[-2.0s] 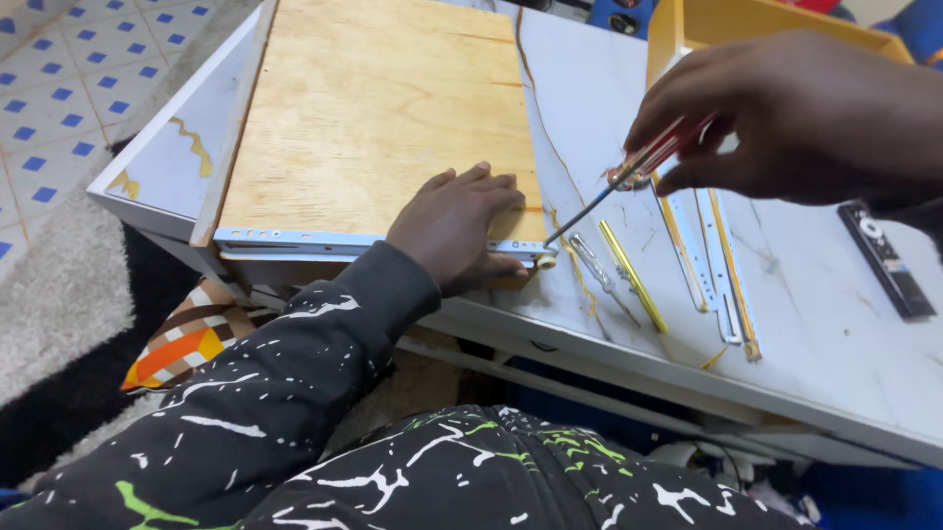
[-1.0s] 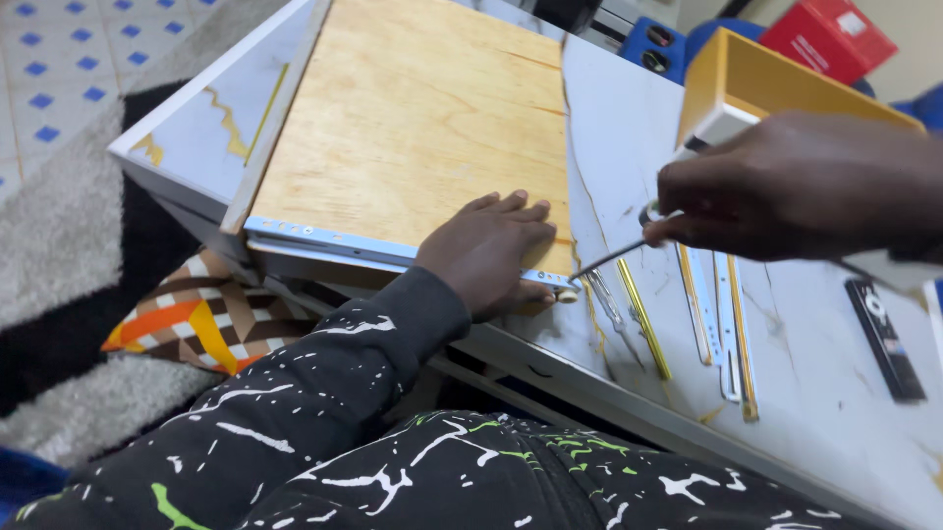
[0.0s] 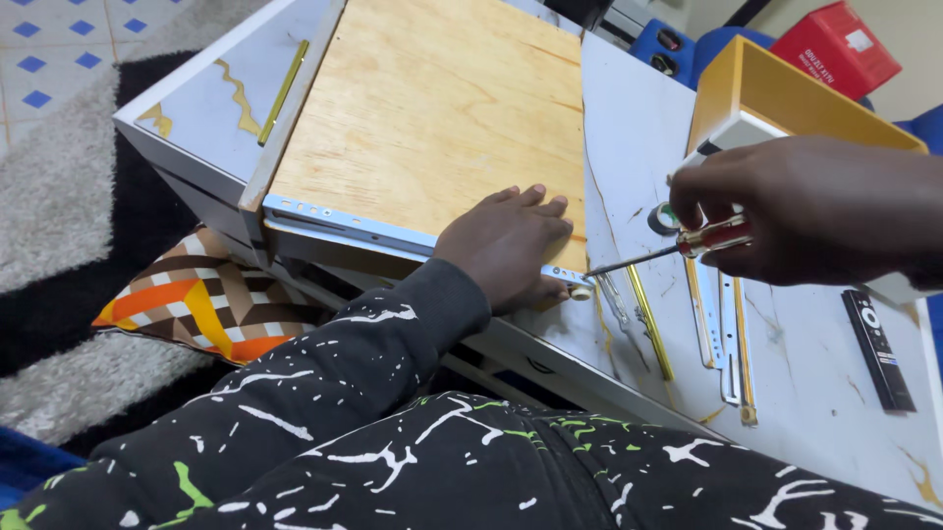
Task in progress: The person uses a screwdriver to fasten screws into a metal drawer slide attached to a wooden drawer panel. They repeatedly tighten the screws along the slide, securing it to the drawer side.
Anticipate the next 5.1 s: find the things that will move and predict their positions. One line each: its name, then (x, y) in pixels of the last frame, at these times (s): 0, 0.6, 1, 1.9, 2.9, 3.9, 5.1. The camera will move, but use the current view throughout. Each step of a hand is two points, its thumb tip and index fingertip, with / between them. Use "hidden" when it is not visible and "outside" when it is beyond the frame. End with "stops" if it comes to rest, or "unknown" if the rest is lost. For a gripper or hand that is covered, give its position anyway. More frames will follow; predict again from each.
red-handled screwdriver: (687, 244) (691, 255) (680, 239) (678, 263) (687, 248) (690, 245) (670, 240)
left hand: (561, 293)/(564, 229) (563, 293)/(561, 231) (564, 291)/(561, 231) (557, 292)/(555, 236) (558, 290)/(558, 229) (561, 289)/(563, 224) (642, 260)/(615, 297)
right hand: (698, 264)/(692, 221) (705, 274)/(701, 232) (699, 268)/(672, 242) (685, 237)/(686, 255) (688, 234)/(692, 236) (704, 256)/(714, 221) (810, 112)/(733, 195)

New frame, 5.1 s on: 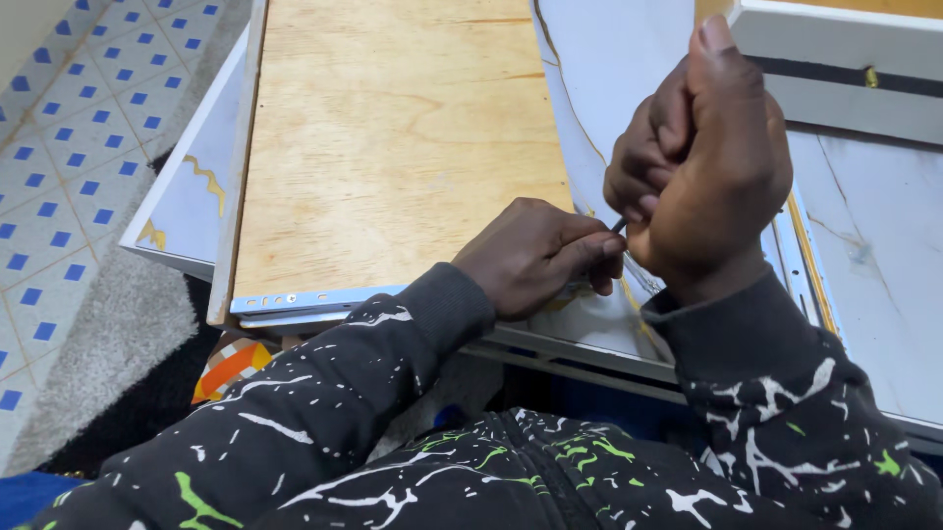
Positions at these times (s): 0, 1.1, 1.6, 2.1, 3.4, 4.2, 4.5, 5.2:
red-handled screwdriver: (631, 215) (636, 183) (600, 199) (633, 194) (664, 174) (684, 181) (668, 171) (675, 168)
left hand: (621, 235)/(609, 277) (603, 240)/(613, 244) (583, 241)/(614, 242) (588, 244)/(592, 241) (493, 256)/(469, 224) (548, 248)/(532, 201) stops
right hand: (745, 31)/(693, 145) (714, 51)/(654, 105) (643, 35)/(655, 148) (715, 67)/(683, 120) (697, 183)/(684, 145) (692, 176)/(693, 174) (691, 187)/(657, 159) (700, 185)/(676, 156)

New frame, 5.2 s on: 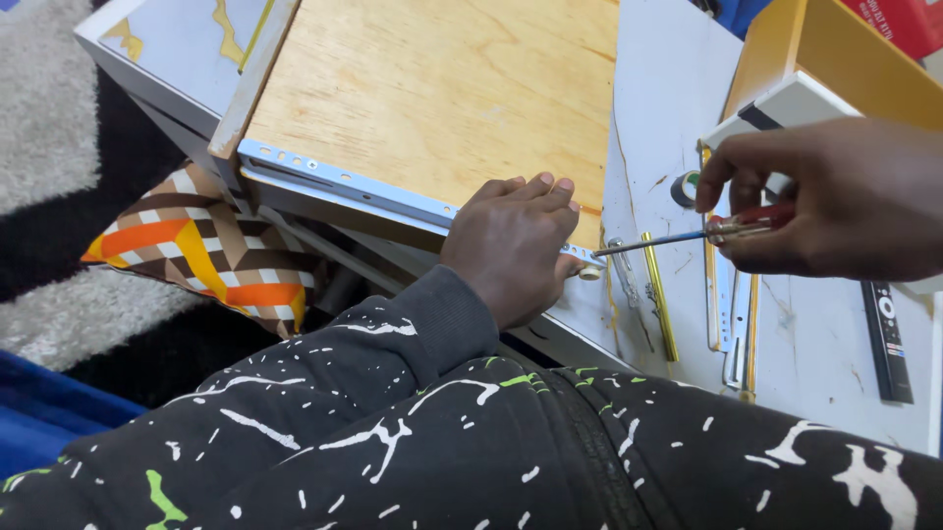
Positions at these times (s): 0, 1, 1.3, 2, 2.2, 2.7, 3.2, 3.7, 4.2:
right hand: (729, 256)/(715, 220) (728, 241)/(713, 203) (709, 264)/(664, 230) (727, 266)/(684, 224) (706, 249)/(696, 223) (740, 253)/(699, 228) (729, 237)/(716, 232) (730, 249)/(675, 216) (706, 229)/(712, 217)

